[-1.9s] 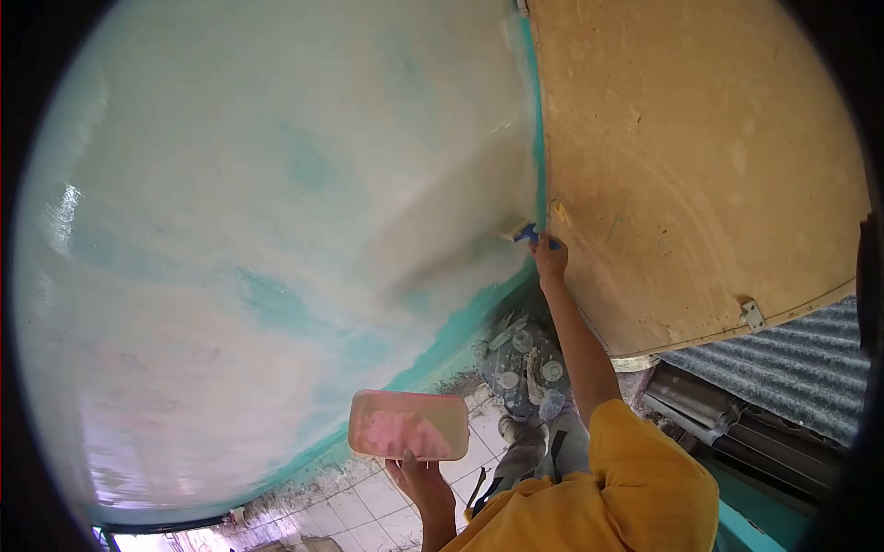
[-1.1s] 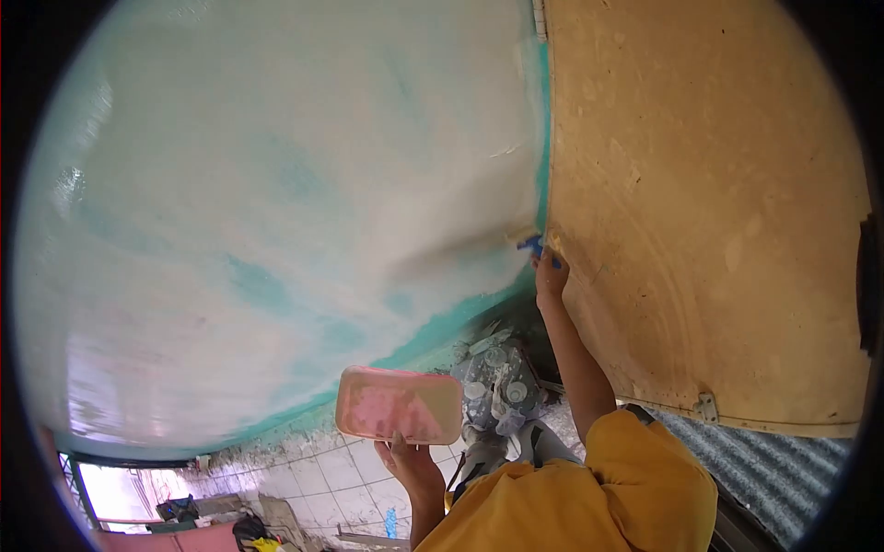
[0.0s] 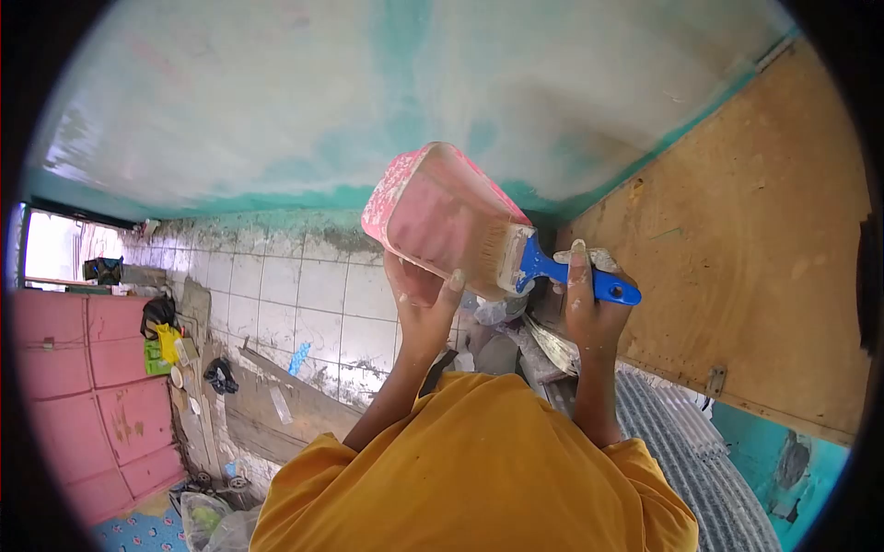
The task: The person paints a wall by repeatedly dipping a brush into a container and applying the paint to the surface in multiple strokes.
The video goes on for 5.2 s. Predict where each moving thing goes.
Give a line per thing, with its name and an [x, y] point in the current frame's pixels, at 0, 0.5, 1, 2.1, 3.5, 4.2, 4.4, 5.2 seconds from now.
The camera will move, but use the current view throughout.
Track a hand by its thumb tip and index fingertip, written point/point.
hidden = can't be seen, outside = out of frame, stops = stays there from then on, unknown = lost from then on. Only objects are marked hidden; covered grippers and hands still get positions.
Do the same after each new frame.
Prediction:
pink plastic paint container: [445, 221] [368, 300] [343, 324] [335, 342] [361, 349] [362, 351] [359, 353] [360, 358]
blue-handled paintbrush: [550, 268] [451, 336] [442, 358] [337, 363] [351, 364] [351, 384] [357, 381] [351, 374]
left hand: [462, 273]/[401, 225] [396, 358]/[336, 310] [372, 376]/[312, 331] [311, 369]/[330, 330] [322, 358]/[349, 331] [322, 362]/[344, 331] stops
right hand: [575, 250]/[570, 272] [467, 324]/[467, 331] [462, 345]/[463, 350] [330, 357]/[350, 357] [338, 359]/[366, 356] [338, 363]/[357, 363] stops

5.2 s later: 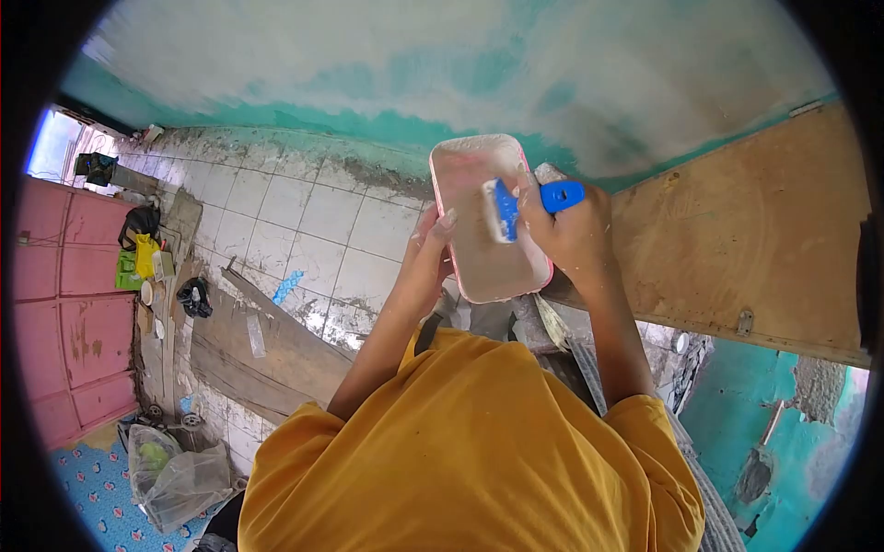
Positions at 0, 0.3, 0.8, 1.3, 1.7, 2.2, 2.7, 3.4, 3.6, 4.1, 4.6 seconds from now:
pink plastic paint container: [486, 218] [484, 219] [480, 223] [482, 223] [478, 220] [481, 222] [471, 214] [474, 219] [474, 222] [478, 224] [510, 200]
blue-handled paintbrush: [522, 206] [523, 214] [511, 246] [521, 219] [523, 230] [503, 216] [523, 225] [547, 199] [555, 194] [593, 185] [622, 207]
left hand: [448, 214]/[455, 200] [446, 215]/[455, 202] [442, 218]/[451, 203] [440, 220]/[454, 207] [439, 217]/[449, 201] [438, 218]/[450, 202] [431, 214]/[442, 199] [451, 225]/[433, 211] [454, 230]/[434, 215] [459, 230]/[440, 216] [487, 204]/[468, 195]
right hand: [519, 188]/[533, 200] [520, 201]/[535, 209] [505, 217]/[522, 224] [517, 204]/[533, 214] [514, 207]/[526, 213] [503, 200]/[520, 211] [526, 191]/[538, 206] [554, 173]/[569, 192] [569, 167]/[573, 177] [610, 154]/[607, 173] [650, 213]/[636, 205]

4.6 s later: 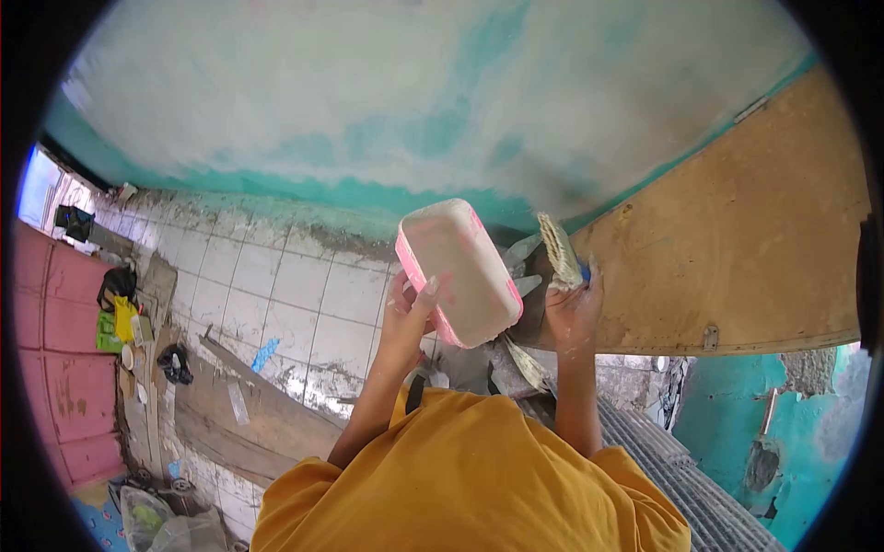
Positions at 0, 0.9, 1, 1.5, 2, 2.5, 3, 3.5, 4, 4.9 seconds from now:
pink plastic paint container: [459, 272] [473, 209] [462, 198] [356, 153] [322, 137] [276, 99] [220, 65] [221, 54] [227, 55] [213, 60]
blue-handled paintbrush: [568, 259] [564, 202] [562, 202] [504, 92] [442, 68] hidden hidden hidden hidden hidden
left hand: [435, 281]/[421, 270] [446, 211]/[438, 214] [431, 198]/[428, 203] [322, 152]/[329, 165] [287, 143]/[301, 151] [240, 109]/[265, 112] [192, 77]/[215, 81] [194, 68]/[215, 72] [200, 65]/[223, 69] [187, 72]/[210, 76]
right hand: [596, 260]/[581, 255] [601, 218]/[574, 204] [601, 219]/[572, 205] [521, 91]/[514, 81] [451, 62]/[446, 57] unknown

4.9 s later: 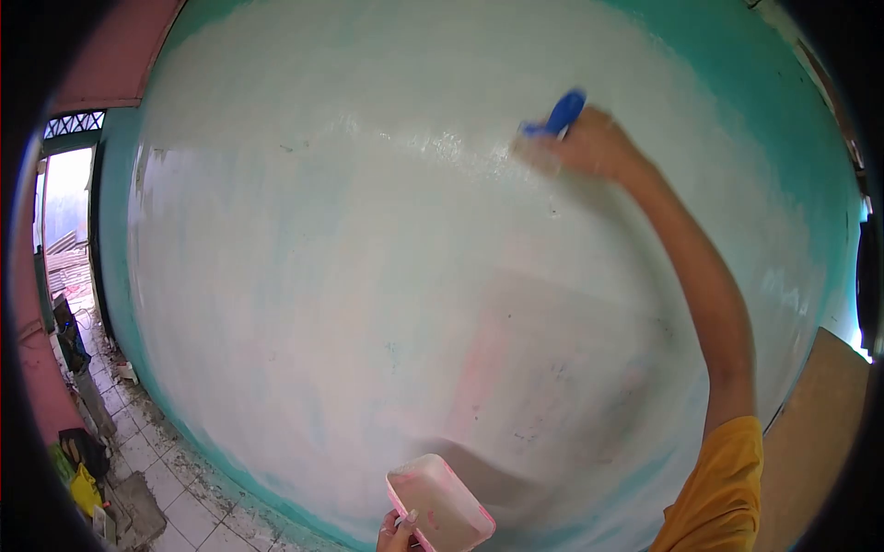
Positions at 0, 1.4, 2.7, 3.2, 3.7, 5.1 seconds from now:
pink plastic paint container: [439, 504] [410, 513] [302, 470] [292, 475] [300, 482] [255, 449]
blue-handled paintbrush: [548, 130] [421, 263] [379, 132] [384, 70] [303, 225] [263, 251]
left hand: [411, 512]/[413, 508] [383, 521]/[387, 517] [272, 466]/[287, 476] [263, 475]/[280, 484] [271, 483]/[290, 488] [228, 438]/[249, 449]
right hand: [536, 141]/[547, 131] [427, 276]/[444, 265] [388, 139]/[394, 134] [375, 88]/[402, 83] [298, 237]/[330, 235] [260, 255]/[272, 250]

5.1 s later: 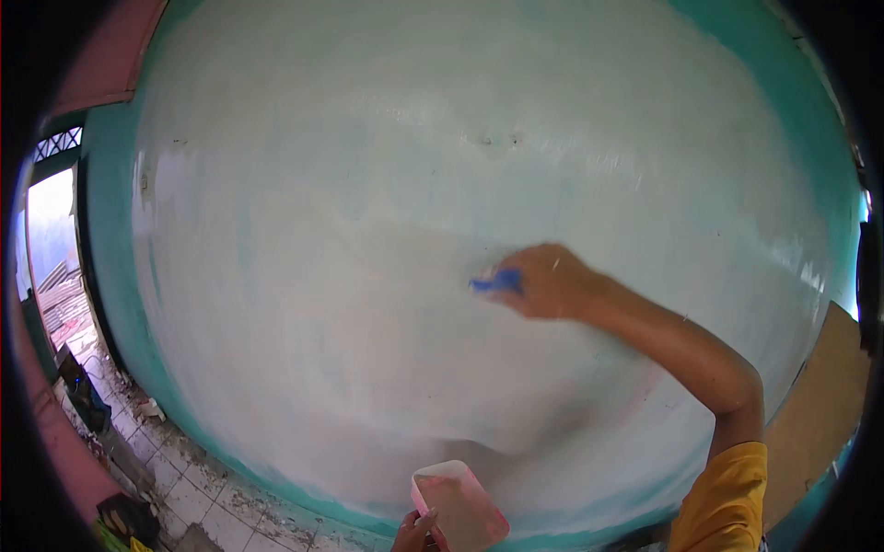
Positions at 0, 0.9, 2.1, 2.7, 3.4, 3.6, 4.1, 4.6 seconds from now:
pink plastic paint container: [459, 506] [402, 515] [397, 544] [273, 458] [240, 431] [239, 431] [273, 443] [308, 438]
blue-handled paintbrush: [493, 283] [469, 379] outside [347, 486] [306, 460] [321, 461] [392, 449] [443, 101]
left hand: [430, 511]/[437, 508] [374, 520]/[375, 513] outside/[367, 537] [285, 501]/[251, 463] [248, 471]/[219, 438] [244, 467]/[220, 439] [265, 471]/[249, 451] [305, 465]/[280, 449]
right hand: [498, 291]/[503, 280] [463, 386]/[457, 363] outside [335, 478]/[340, 480] [296, 449]/[302, 453] [318, 449]/[320, 443] [406, 448]/[395, 438] [430, 100]/[436, 81]

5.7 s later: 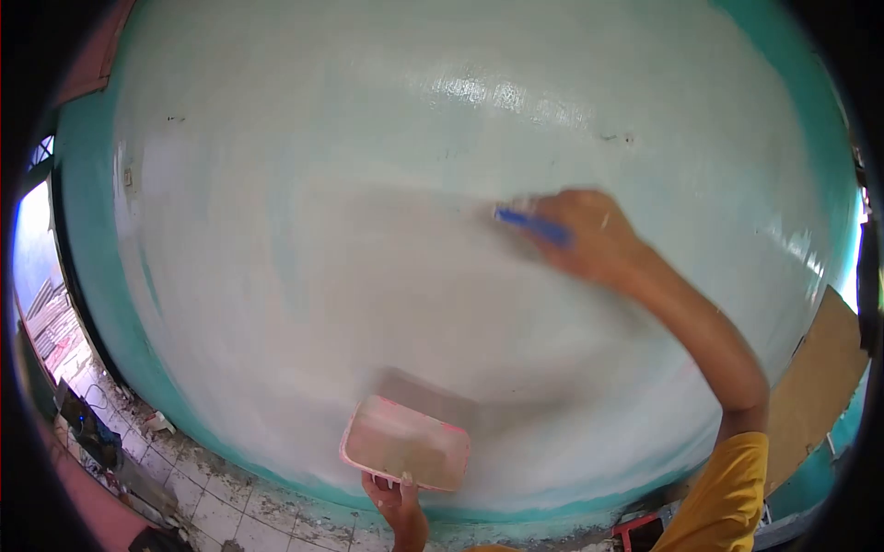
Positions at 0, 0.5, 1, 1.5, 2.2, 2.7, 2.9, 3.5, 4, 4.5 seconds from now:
pink plastic paint container: [405, 443] [381, 452] [344, 461] [320, 477] [330, 477] [332, 491] [329, 490] [241, 446] [222, 442] [218, 437]
blue-handled paintbrush: [525, 222] [486, 201] [484, 16] [440, 68] [385, 51] [321, 263] [335, 74] [283, 177] [260, 229] [259, 47]
left hand: [408, 477]/[369, 461] [379, 481]/[349, 462] [338, 492]/[321, 471] [307, 505]/[304, 486] [332, 506]/[301, 493] [336, 518]/[312, 506] [335, 515]/[309, 505] [238, 473]/[221, 460] [216, 465]/[211, 451] [213, 458]/[203, 444]
right hand: [539, 239]/[533, 219] [505, 211]/[484, 189] [486, 24]/[504, 17] [419, 85]/[458, 77] [363, 69]/[418, 67] [341, 274]/[347, 267] [329, 92]/[369, 77] [275, 194]/[300, 177] [273, 238]/[260, 226] [253, 60]/[274, 43]

